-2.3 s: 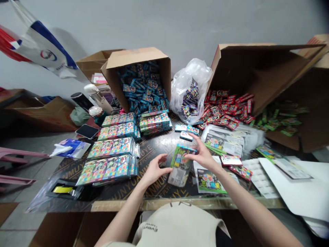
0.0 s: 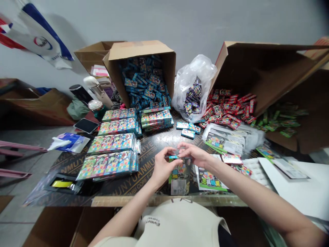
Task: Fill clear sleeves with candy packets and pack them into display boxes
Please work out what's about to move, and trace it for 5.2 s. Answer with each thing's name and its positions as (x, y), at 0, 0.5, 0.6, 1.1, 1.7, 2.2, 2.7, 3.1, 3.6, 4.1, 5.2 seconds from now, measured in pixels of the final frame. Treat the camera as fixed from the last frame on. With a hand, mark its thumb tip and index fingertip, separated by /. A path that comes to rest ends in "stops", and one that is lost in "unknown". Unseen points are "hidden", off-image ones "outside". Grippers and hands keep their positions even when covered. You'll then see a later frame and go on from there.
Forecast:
clear sleeve with printed card: (179, 176) (160, 145) (159, 144) (158, 136) stops
clear sleeve with printed card: (224, 144) (224, 144) (224, 144) (224, 144) (226, 140) (177, 155) (174, 167) (174, 174) (176, 170) (179, 163) (181, 173)
left hand: (181, 162)/(177, 154) (172, 154)/(175, 144) (175, 156)/(173, 145) (175, 147)/(171, 135) (179, 156)/(177, 146) (170, 148)/(184, 147) (176, 162)/(182, 157) (177, 161)/(183, 159) (172, 156)/(175, 163) (176, 161)/(177, 159) (177, 156)/(178, 152)

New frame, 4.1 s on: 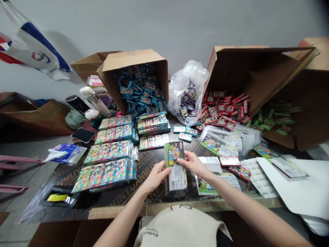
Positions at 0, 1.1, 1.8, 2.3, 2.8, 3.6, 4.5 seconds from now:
clear sleeve with printed card: (176, 169) (178, 180) (179, 185) (170, 173) (174, 180) (167, 176) (170, 158)
blue candy packet: (185, 137) (185, 137) (185, 137) (185, 137) (185, 136) (188, 157) (185, 151)
left hand: (173, 168)/(174, 165) (173, 162)/(174, 158) (176, 169)/(177, 171) (156, 158)/(155, 157) (174, 171)/(172, 161) (170, 191)/(179, 167) (171, 169)/(165, 145)
right hand: (179, 162)/(176, 157) (185, 159)/(183, 155) (184, 166)/(181, 167) (181, 175)/(178, 165) (187, 137)/(186, 134) (188, 168)/(189, 145) (187, 155)/(187, 140)

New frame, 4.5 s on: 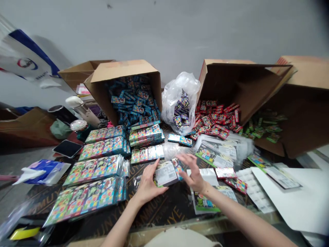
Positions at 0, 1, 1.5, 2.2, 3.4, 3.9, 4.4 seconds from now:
clear sleeve with printed card: (163, 174) (157, 177) (151, 181) (160, 173) (147, 185) (149, 183) (149, 182)
purple candy packet: hidden (165, 147) (178, 169) hidden hidden hidden hidden
red candy packet: hidden hidden hidden hidden (180, 170) (176, 175) (176, 177)
left hand: (165, 187)/(159, 160) (157, 155)/(165, 159) (172, 171)/(172, 166) (167, 182)/(160, 156) (174, 167)/(177, 169) (175, 174)/(175, 173) (180, 177)/(179, 175)
right hand: (181, 172)/(181, 155) (165, 148)/(163, 142) (183, 179)/(178, 157) (180, 178)/(178, 157) (186, 185)/(184, 152) (180, 190)/(177, 160) (179, 192)/(177, 163)

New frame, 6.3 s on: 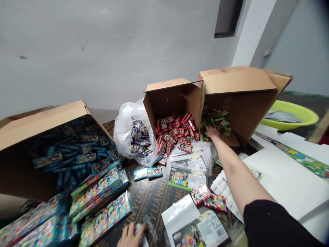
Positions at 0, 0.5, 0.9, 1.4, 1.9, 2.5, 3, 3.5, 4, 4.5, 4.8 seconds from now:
clear sleeve with printed card: hidden (138, 243) outside outside outside outside outside outside outside stops
green candy packet: hidden (220, 136) (159, 188) outside outside outside hidden hidden hidden hidden hidden
right hand: (203, 132)/(207, 126) (218, 138)/(218, 135) (164, 196)/(156, 185) outside/(133, 228) outside/(129, 240) outside/(132, 217) (126, 243)/(137, 214) outside outside (167, 218)/(165, 220) (178, 212)/(174, 208)

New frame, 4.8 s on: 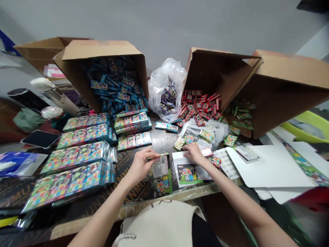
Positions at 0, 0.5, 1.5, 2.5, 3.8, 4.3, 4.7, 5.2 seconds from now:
clear sleeve with printed card: (162, 176) (162, 176) (159, 175) (154, 168) (158, 179) stops
left hand: (159, 158)/(162, 157) (159, 159)/(162, 158) (154, 158)/(156, 156) (152, 157)/(153, 150) (155, 166)/(159, 163) (155, 166)/(156, 167) (154, 164)/(154, 166) (158, 166)/(153, 161)
right hand: (185, 154)/(183, 152) (182, 154)/(182, 156) (173, 143)/(172, 142) (183, 149)/(183, 145) (166, 161)/(169, 153) (162, 151)/(167, 150) (156, 164)/(161, 161) (154, 159)/(157, 153)

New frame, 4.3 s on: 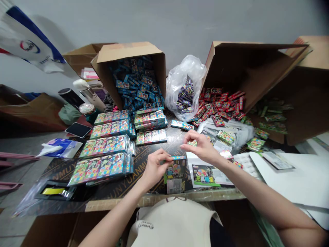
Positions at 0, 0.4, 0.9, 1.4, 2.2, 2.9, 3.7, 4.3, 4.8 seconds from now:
clear sleeve with printed card: (176, 175) (174, 176) (175, 175) (153, 137) (150, 133) stops
clear sleeve with printed card: (218, 144) (218, 144) (218, 144) (215, 142) (190, 141) (168, 163) (165, 170) (174, 155) (180, 166)
left hand: (172, 161)/(173, 163) (172, 160)/(172, 162) (175, 162)/(170, 157) (161, 145)/(165, 136) (171, 142)/(179, 134) (170, 165)/(178, 156) (167, 156)/(171, 160) (168, 157)/(171, 155) (176, 162)/(177, 155)
right hand: (181, 147)/(185, 147) (174, 159)/(178, 157) (172, 155)/(174, 149) (206, 143)/(212, 132) (202, 126)/(206, 127) (174, 148)/(179, 137) (175, 150)/(172, 144) (177, 163)/(173, 159) (185, 143)/(181, 144)

